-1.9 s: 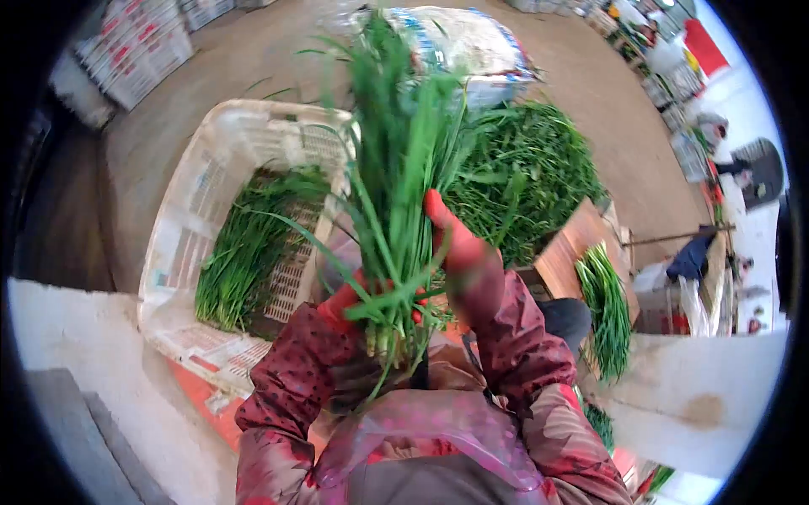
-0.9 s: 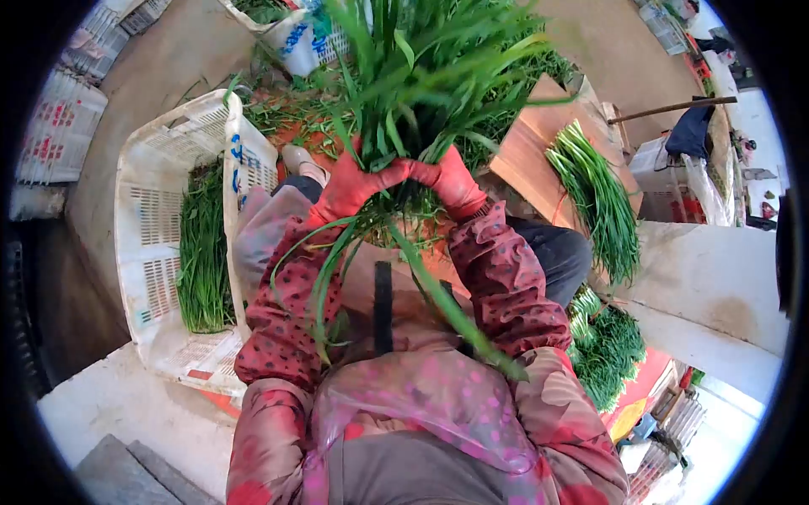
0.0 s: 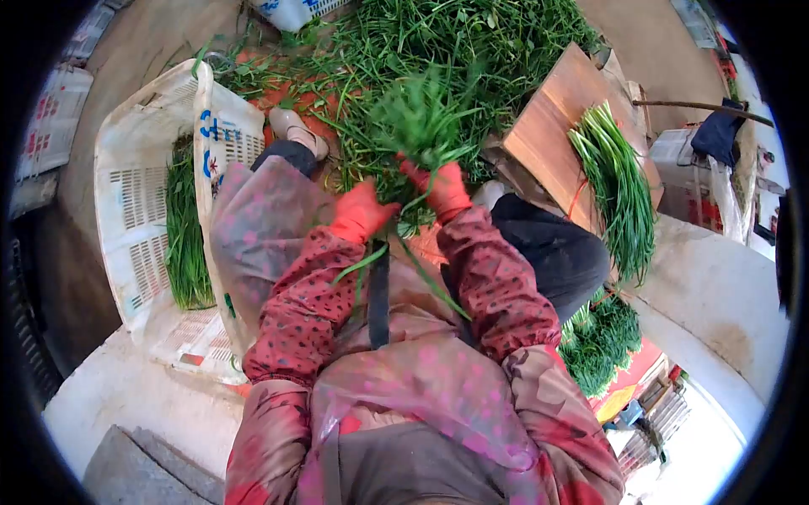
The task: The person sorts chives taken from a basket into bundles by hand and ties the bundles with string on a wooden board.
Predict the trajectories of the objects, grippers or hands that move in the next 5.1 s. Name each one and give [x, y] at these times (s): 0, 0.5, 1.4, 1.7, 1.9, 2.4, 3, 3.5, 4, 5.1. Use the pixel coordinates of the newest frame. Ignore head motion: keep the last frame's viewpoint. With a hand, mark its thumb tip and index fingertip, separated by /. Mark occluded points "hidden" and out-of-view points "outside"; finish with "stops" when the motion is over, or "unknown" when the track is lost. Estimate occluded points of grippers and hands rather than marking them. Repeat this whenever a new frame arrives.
bunch of green chives: [417, 139] [436, 153] [297, 309] [300, 318] [313, 321] [320, 319] [336, 342] [354, 320] [305, 303] [266, 264]
left hand: [403, 209]/[384, 197] [385, 207]/[431, 241] [301, 385]/[302, 378] [307, 399]/[307, 392] [309, 400]/[308, 396] [311, 399]/[313, 387] [318, 399]/[314, 378] [327, 398]/[317, 371] [297, 389]/[295, 381] [266, 344]/[268, 334]
right hand: [401, 167]/[405, 154] [417, 161]/[408, 146] [362, 237]/[364, 218] [342, 243]/[353, 230] [410, 180]/[416, 178] [391, 199]/[399, 193] [350, 311]/[362, 291] [379, 242]/[388, 232] [361, 218]/[357, 215] [380, 172]/[372, 161]

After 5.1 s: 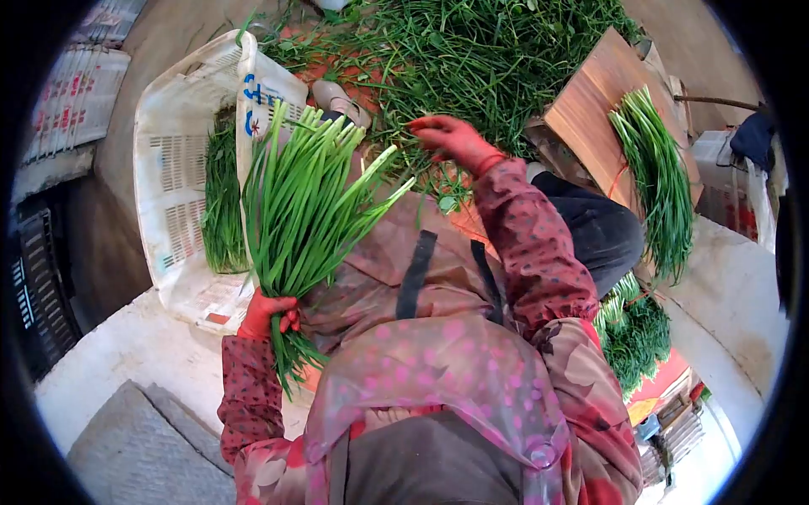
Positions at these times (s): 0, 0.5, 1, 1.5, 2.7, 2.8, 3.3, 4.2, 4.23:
bunch of green chives: [301, 221] [301, 218] [319, 230] [319, 227] [295, 232] stops
left hand: [292, 300]/[295, 291] [283, 303]/[284, 301] [292, 299]/[291, 295] [293, 297]/[290, 290] [280, 316]/[287, 316] [280, 315]/[288, 313] [282, 312]/[288, 304] [287, 311]/[292, 314] [288, 312]/[293, 315]
right hand: [420, 136]/[413, 126] [437, 137]/[434, 140] [403, 160]/[400, 167] [338, 138]/[343, 122] [349, 154]/[345, 144] [347, 140]/[345, 140] [336, 144]/[340, 148] [437, 161]/[435, 164] [439, 172]/[437, 176]

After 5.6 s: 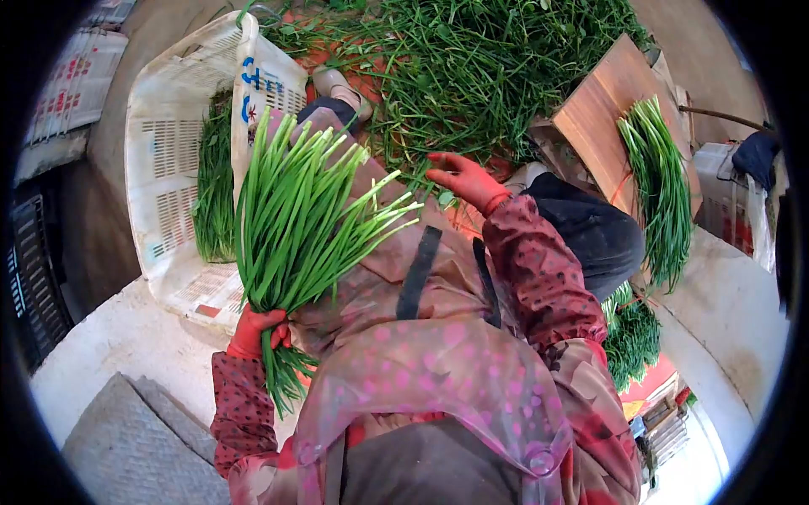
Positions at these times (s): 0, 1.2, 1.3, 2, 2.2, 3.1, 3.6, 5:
bunch of green chives: [297, 230] [396, 220] [388, 227] [402, 252] [422, 264] [376, 267] [397, 266] [389, 269]
left hand: [279, 314]/[285, 308] [294, 286]/[313, 229] [295, 303]/[312, 252] [381, 198]/[363, 147] [402, 273]/[414, 248] [370, 285]/[371, 260] [391, 289]/[387, 257] [368, 273]/[377, 259]
right hand: [436, 171]/[438, 158] [379, 174]/[355, 182] [392, 165]/[366, 171] [426, 172]/[388, 159] [447, 178]/[423, 160] [415, 231]/[421, 213] [417, 198]/[405, 153] [442, 158]/[450, 153]

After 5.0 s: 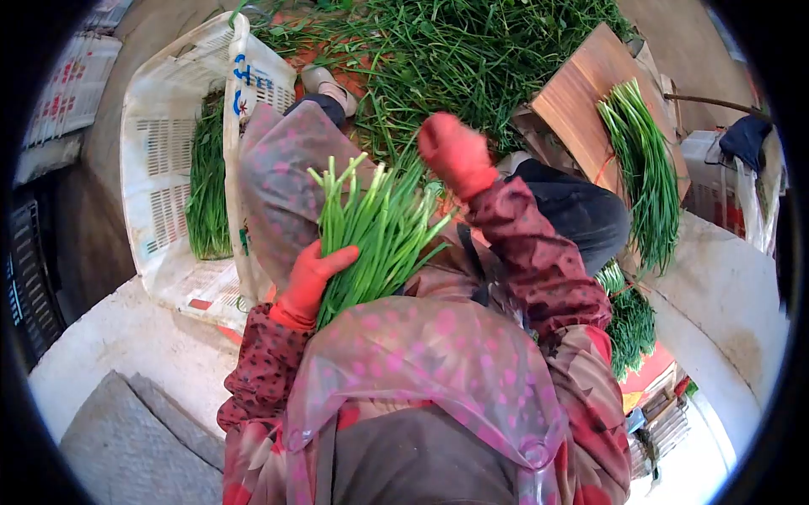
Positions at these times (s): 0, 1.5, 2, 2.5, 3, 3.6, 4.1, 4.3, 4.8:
bunch of green chives: [373, 246] [365, 251] [358, 249] [356, 247] [362, 249] [377, 246] [368, 247] [367, 246] [379, 235]
left hand: [351, 249]/[361, 238] [351, 270]/[359, 243] [345, 264]/[346, 242] [338, 262]/[345, 239] [347, 262]/[352, 239] [367, 262]/[360, 232] [357, 260]/[355, 236] [355, 257]/[357, 232] [372, 243]/[378, 216]
right hand: [423, 141]/[430, 137] [451, 104]/[454, 99] [411, 180]/[420, 180] [405, 178]/[408, 159] [423, 180]/[425, 154] [428, 183]/[434, 136] [483, 162]/[485, 152] [442, 217]/[432, 192] [377, 145]/[360, 133]

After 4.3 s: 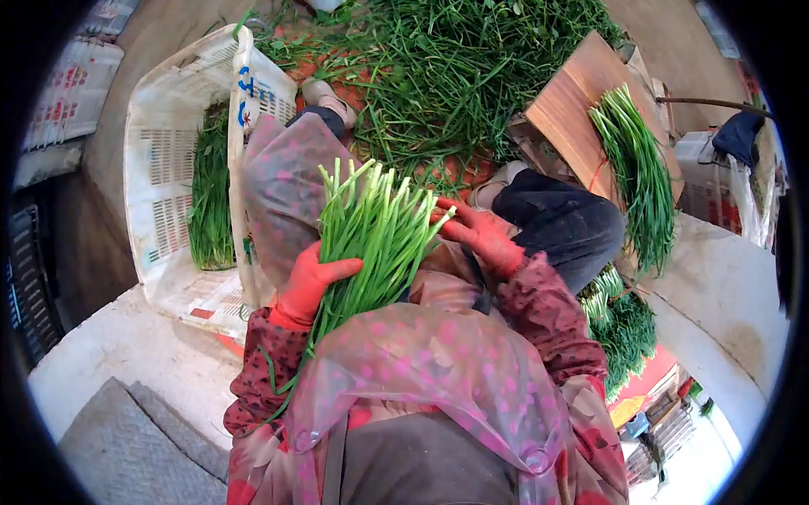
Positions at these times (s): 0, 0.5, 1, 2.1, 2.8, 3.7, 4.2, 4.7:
bunch of green chives: [369, 252] [381, 242] [369, 243] [414, 192] [449, 125] [440, 174] [440, 155] [432, 118]
left hand: [358, 263]/[360, 240] [374, 249]/[380, 223] [354, 190]/[359, 199] [374, 254]/[382, 236] [462, 75]/[412, 39] [460, 122]/[451, 136] [394, 9]/[400, 15] [379, 134]/[444, 154]
right hand: [442, 224]/[431, 201] [379, 155]/[362, 143] [390, 163]/[374, 152] [490, 26]/[485, 38] outside [438, 63]/[454, 55] [479, 73]/[486, 72] [394, 218]/[391, 200]

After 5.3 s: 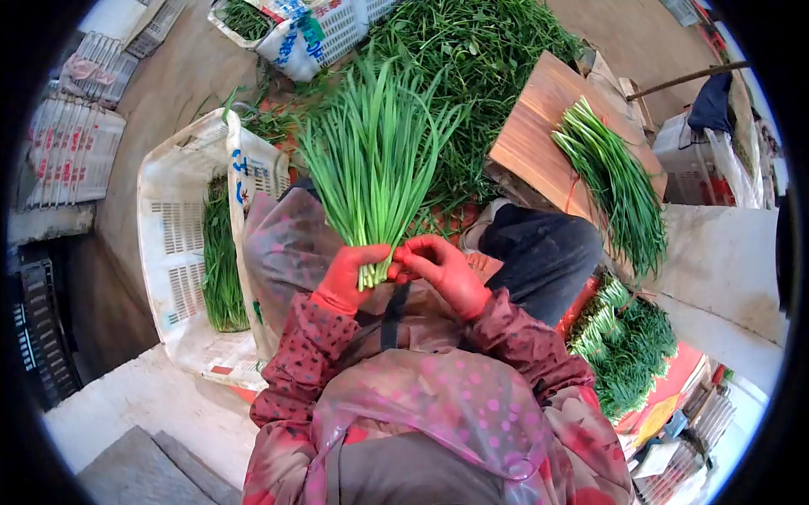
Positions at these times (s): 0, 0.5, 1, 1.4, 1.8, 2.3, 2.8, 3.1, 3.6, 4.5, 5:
bunch of green chives: [373, 177] [353, 197] [629, 238] [458, 345] [439, 332] [429, 330] [433, 328] [434, 332] [435, 327] [441, 321] [461, 306]
left hand: [383, 247]/[400, 248] [349, 278]/[363, 276] [453, 341]/[465, 335] [423, 335]/[422, 332] [432, 285]/[431, 300] [397, 241]/[399, 242] [384, 267]/[402, 255] [398, 312]/[417, 307] [347, 260]/[342, 262] [372, 223]/[378, 207] [361, 226]/[361, 225]
right hand: [408, 255]/[404, 252] [414, 284]/[425, 260] [391, 347]/[397, 304] [470, 382]/[454, 347] [467, 371]/[460, 336] [463, 364]/[456, 326] [466, 362]/[459, 330] [466, 362]/[459, 330] [465, 360]/[459, 328] [468, 357]/[462, 327] [482, 344]/[469, 318]

